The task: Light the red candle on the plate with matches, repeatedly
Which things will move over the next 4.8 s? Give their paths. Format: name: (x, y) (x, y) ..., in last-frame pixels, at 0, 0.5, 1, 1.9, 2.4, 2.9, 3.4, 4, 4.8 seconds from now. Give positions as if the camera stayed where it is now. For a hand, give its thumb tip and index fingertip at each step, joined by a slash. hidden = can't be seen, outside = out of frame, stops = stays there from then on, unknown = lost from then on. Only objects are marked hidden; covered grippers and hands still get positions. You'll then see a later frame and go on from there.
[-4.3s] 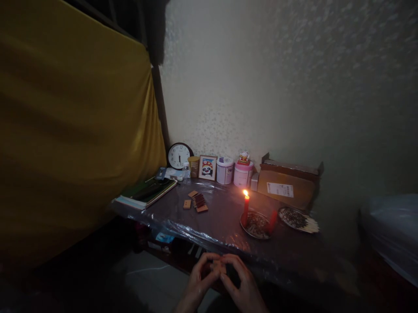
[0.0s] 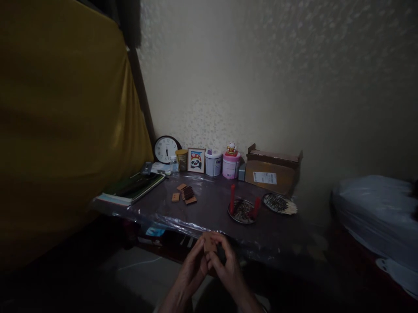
small brown matchbox: (210, 243) (212, 242) (213, 242) (211, 243) (214, 252) (215, 255) (215, 257) (212, 265) (214, 267)
left hand: (205, 240)/(210, 235) (207, 239)/(212, 233) (207, 239)/(213, 233) (206, 240)/(212, 234) (210, 246)/(218, 244) (211, 247)/(219, 245) (211, 248)/(220, 246) (213, 250)/(218, 248) (218, 255)/(220, 248)
right hand: (213, 252)/(210, 239) (214, 249)/(213, 235) (215, 251)/(212, 236) (213, 252)/(214, 234) (221, 241)/(220, 246) (223, 242)/(221, 246) (224, 241)/(224, 243) (222, 255)/(216, 256) (223, 258)/(221, 264)

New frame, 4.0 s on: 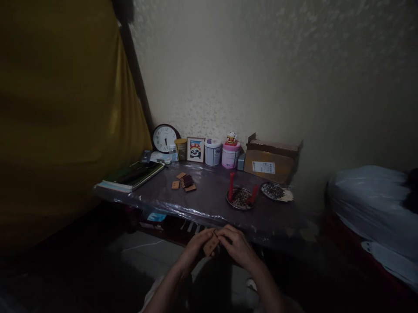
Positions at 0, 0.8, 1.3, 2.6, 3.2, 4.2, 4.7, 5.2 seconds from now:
small brown matchbox: (211, 245) (213, 247) (212, 246) (220, 217) (213, 213) (212, 215) (212, 217) (215, 216)
left hand: (212, 232)/(217, 230) (217, 236)/(219, 230) (215, 239)/(218, 231) (219, 210)/(220, 205) (212, 206)/(213, 202) (211, 209)/(212, 205) (211, 209)/(212, 207) (215, 208)/(216, 206)
right hand: (220, 236)/(215, 238) (221, 240)/(219, 244) (221, 241)/(219, 244) (235, 218)/(235, 220) (217, 216)/(220, 218) (214, 226)/(212, 229) (214, 225)/(212, 229) (219, 221)/(218, 224)

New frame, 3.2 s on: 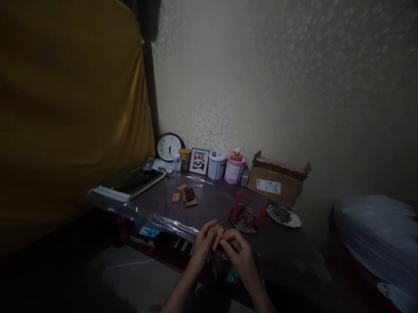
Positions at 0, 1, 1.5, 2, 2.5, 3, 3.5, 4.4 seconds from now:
small brown matchbox: (217, 237) (216, 239) (216, 242) (220, 240) (224, 239) stops
wooden matchstick: hidden hidden hidden hidden (231, 239) (248, 232) (250, 234) (246, 237)
left hand: (217, 228)/(217, 222) (216, 231)/(216, 226) (216, 231)/(217, 229) (220, 231)/(220, 229) (224, 241)/(223, 228) (224, 243)/(225, 233) stops
right hand: (223, 241)/(225, 244) (218, 254)/(216, 257) (218, 253)/(216, 257) (225, 248)/(223, 251) (233, 245)/(235, 249) (245, 237)/(248, 229) (250, 235)/(253, 231) (252, 236)/(250, 237)

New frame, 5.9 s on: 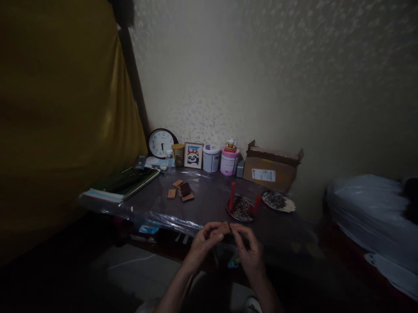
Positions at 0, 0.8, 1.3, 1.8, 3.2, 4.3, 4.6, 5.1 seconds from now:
small brown matchbox: (223, 229) (223, 229) (223, 227) (222, 226) (218, 225) (216, 225) (212, 223) (208, 223)
wooden matchstick: (231, 227) (230, 227) (229, 226) (233, 223) (236, 220) (237, 218) (241, 218) (241, 218)
left hand: (221, 235)/(221, 226) (220, 233)/(220, 225) (219, 230)/(220, 224) (218, 228)/(219, 224) (214, 228)/(216, 225) (212, 227)/(214, 224) (206, 223)/(210, 219) (204, 221)/(207, 220)
right hand: (235, 233)/(233, 230) (235, 233)/(233, 230) (236, 231)/(233, 228) (239, 228)/(235, 226) (241, 223)/(237, 223) (244, 221)/(242, 223) (247, 221)/(247, 222) (249, 221)/(248, 222)

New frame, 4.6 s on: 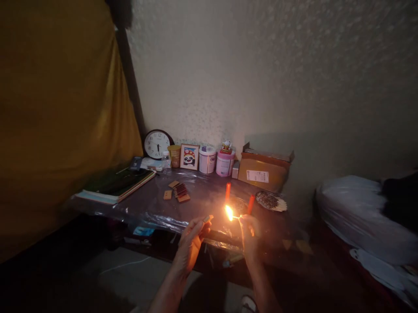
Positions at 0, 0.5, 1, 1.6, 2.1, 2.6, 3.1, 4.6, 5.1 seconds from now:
wooden matchstick: (236, 217) (236, 217) (235, 218) (235, 216) (234, 210) (236, 203) (237, 196) (235, 183) (235, 182)
right hand: (242, 219)/(241, 221) (243, 219)/(242, 221) (242, 219)/(241, 221) (240, 218)/(240, 220) (239, 212)/(239, 213) (241, 204)/(242, 205) (242, 198)/(244, 199) (240, 185)/(240, 187) (240, 184)/(241, 186)

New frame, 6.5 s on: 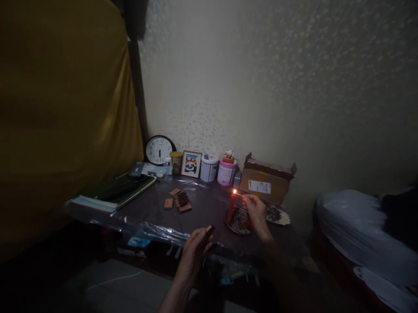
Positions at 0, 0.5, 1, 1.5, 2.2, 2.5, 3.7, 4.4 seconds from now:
wooden matchstick: (238, 194) (239, 195) (238, 194) (238, 194) (239, 194) (257, 199) (288, 228) (284, 220)
right hand: (244, 196)/(243, 198) (244, 196)/(243, 198) (243, 196)/(242, 198) (243, 196)/(243, 198) (246, 195)/(246, 198) (262, 199)/(259, 206) (293, 231)/(294, 231) (289, 222)/(287, 224)

